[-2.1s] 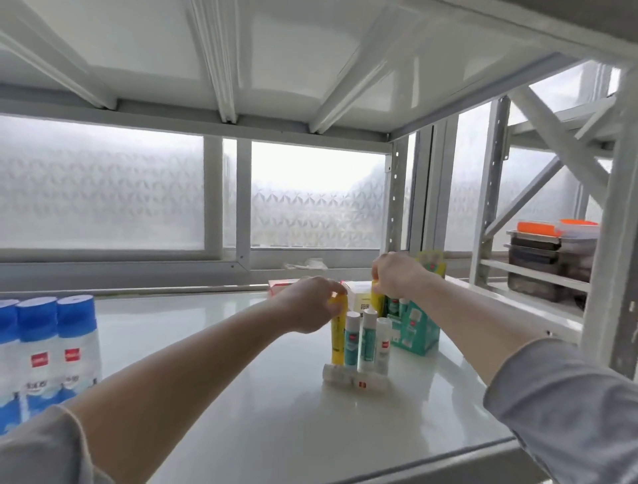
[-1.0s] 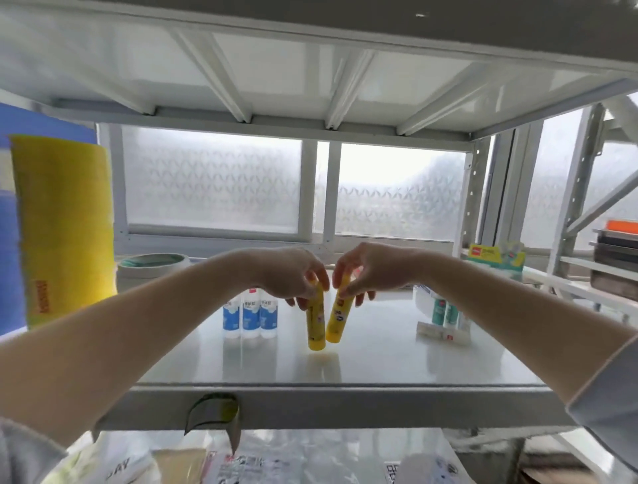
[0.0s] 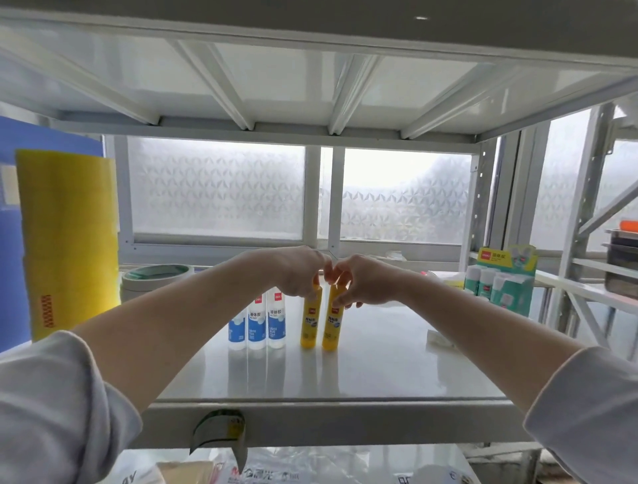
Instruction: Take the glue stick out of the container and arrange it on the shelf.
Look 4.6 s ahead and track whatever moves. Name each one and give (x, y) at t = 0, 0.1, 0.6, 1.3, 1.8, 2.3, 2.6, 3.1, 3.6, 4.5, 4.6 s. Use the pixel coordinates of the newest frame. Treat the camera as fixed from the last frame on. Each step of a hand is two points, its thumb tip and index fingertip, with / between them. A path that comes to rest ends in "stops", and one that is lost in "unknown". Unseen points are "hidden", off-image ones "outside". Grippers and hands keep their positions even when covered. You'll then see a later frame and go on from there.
white glue stick: (438, 339) (438, 339) (438, 339) (438, 339) (438, 339) (438, 339) (438, 339) (438, 339) (455, 344) (399, 327) (389, 327)
white glue stick: (480, 317) (480, 317) (480, 317) (480, 317) (480, 317) (480, 317) (480, 317) (480, 317) (483, 316) (447, 333) (430, 332)
left hand: (319, 295)/(333, 277) (320, 292)/(333, 274) (320, 295)/(328, 279) (321, 298)/(327, 272) (250, 289)/(258, 262) (255, 292)/(258, 278) (259, 275)/(264, 256) (394, 286)/(395, 265) (446, 338)/(433, 324) (403, 325)/(397, 317) (392, 329)/(389, 317)
right hand: (333, 302)/(328, 286) (332, 302)/(326, 284) (330, 305)/(328, 295) (326, 309)/(326, 289) (271, 280)/(274, 255) (267, 280)/(266, 269) (274, 274)/(279, 254) (454, 284)/(445, 268) (475, 314)/(494, 311) (430, 353)/(446, 353) (414, 353)/(429, 353)

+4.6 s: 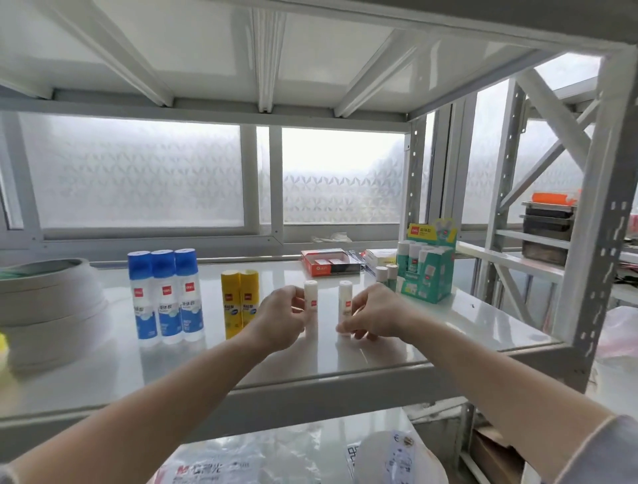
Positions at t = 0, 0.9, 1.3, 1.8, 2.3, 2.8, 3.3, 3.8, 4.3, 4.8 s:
white glue stick: (311, 307) (293, 305) (291, 306) (290, 306) (287, 306) (291, 310) stops
white glue stick: (345, 307) (307, 305) stops
pair of teal and white glue sticks: (387, 277) (387, 277) (387, 277) (387, 277) (387, 277) (387, 277) (387, 277) (387, 277) (389, 287) (370, 256)
teal glue stick display box: (427, 268) (427, 268) (427, 268) (427, 268) (427, 268) (427, 268) (427, 268) (427, 268) (429, 269) (409, 274)
left hand: (316, 308)/(314, 297) (302, 309)/(300, 297) (301, 311)/(297, 299) (298, 311)/(296, 302) (297, 312)/(292, 303) (294, 324)/(284, 314) (340, 306)/(340, 290) (407, 277)/(390, 256) (399, 287)/(382, 279) (385, 254)/(368, 244)
right hand: (338, 330)/(351, 329) (308, 327)/(310, 332) (306, 326)/(311, 333) (305, 327)/(311, 333) (301, 327)/(305, 331) (306, 332)/(316, 321) (393, 281)/(401, 279) (425, 264)/(430, 252) (430, 262)/(438, 258) (420, 281)/(426, 275)

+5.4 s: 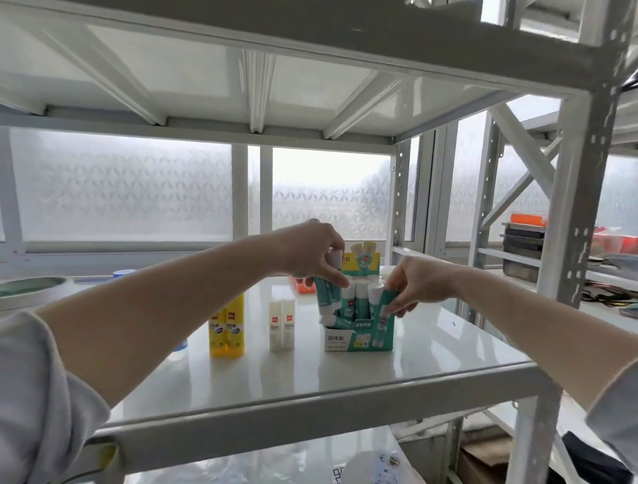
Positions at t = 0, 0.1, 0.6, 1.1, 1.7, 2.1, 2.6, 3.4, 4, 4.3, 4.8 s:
pair of teal and white glue sticks: (328, 286) (328, 289) (317, 277) (300, 275) (336, 307) (333, 311) stops
single teal and white glue stick: (337, 322) (335, 321) (332, 321) (327, 315) (350, 298) (353, 302) (351, 304) stops
left hand: (349, 283)/(334, 271) (350, 284)/(333, 271) (335, 276)/(320, 265) (319, 267)/(302, 266) (357, 300)/(342, 290) (346, 305)/(343, 276) (342, 309)/(341, 279) (346, 293)/(342, 281) (349, 294)/(343, 284) (343, 295)/(340, 287) (344, 298)/(336, 283)
right hand: (384, 312)/(382, 308) (381, 311)/(379, 307) (337, 303)/(338, 290) (327, 304)/(332, 306) (352, 294)/(359, 291) (335, 293)/(342, 284) (331, 297)/(345, 291) (345, 296)/(351, 287) (349, 303)/(347, 289) (340, 298)/(336, 290) (337, 294)/(339, 281)

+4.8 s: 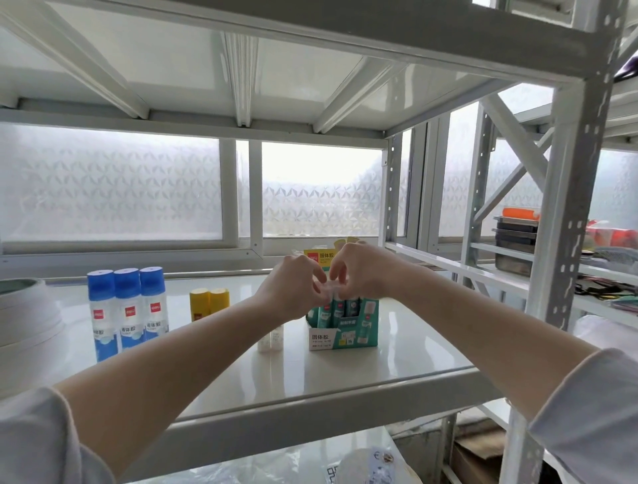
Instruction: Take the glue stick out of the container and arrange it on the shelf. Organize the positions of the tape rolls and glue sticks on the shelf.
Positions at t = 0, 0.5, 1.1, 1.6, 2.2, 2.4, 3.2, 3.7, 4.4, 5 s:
stack of white tape rolls: (28, 333) (28, 333) (28, 333) (28, 333) (28, 333) (28, 333) outside outside outside outside
left hand: (334, 296)/(326, 280) (328, 295)/(319, 274) (258, 282)/(261, 268) (76, 292)/(86, 276) outside outside outside outside outside outside
right hand: (327, 292)/(328, 279) (340, 290)/(337, 271) (321, 282)/(318, 266) (190, 288)/(196, 271) (64, 278)/(81, 251) outside/(17, 249) outside/(24, 331) outside/(9, 333) outside outside/(12, 319)

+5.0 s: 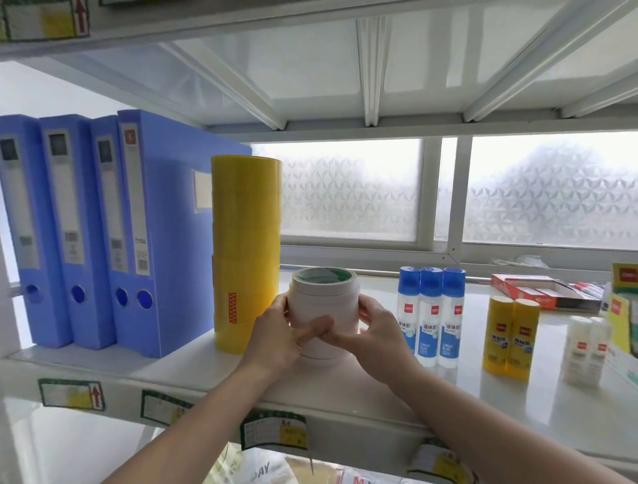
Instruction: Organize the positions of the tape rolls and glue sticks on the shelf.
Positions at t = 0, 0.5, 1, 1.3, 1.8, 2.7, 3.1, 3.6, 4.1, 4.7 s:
left hand: (336, 322)/(311, 298) (337, 330)/(314, 297) (318, 346)/(314, 307) (318, 336)/(316, 311) (326, 329)/(312, 309) (325, 366)/(311, 329) (326, 365)/(310, 328) (328, 363)/(312, 326) (326, 358)/(312, 326) (331, 353)/(312, 322)
right hand: (314, 331)/(336, 300) (322, 333)/(337, 299) (327, 343)/(338, 313) (325, 339)/(337, 311) (321, 339)/(337, 307) (325, 362)/(338, 331) (327, 368)/(336, 330) (325, 365)/(335, 336) (325, 369)/(334, 335) (324, 367)/(333, 329)

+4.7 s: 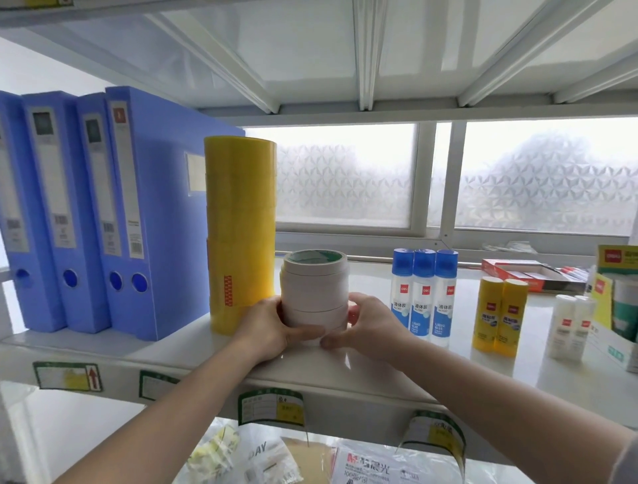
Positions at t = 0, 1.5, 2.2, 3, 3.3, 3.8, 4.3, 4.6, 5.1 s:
left hand: (326, 333)/(307, 305) (324, 308)/(306, 296) (328, 280)/(308, 258) (329, 270)/(310, 257) (327, 270)/(310, 258) (237, 226)/(200, 192) (270, 257)/(225, 242) (268, 253)/(223, 233) (269, 275)/(224, 249)
right hand: (319, 347)/(329, 310) (320, 317)/(330, 299) (311, 289)/(314, 276) (314, 284)/(315, 264) (314, 285)/(318, 268) (269, 236)/(304, 209) (222, 248)/(255, 227) (222, 247)/(257, 229) (224, 250)/(254, 224)

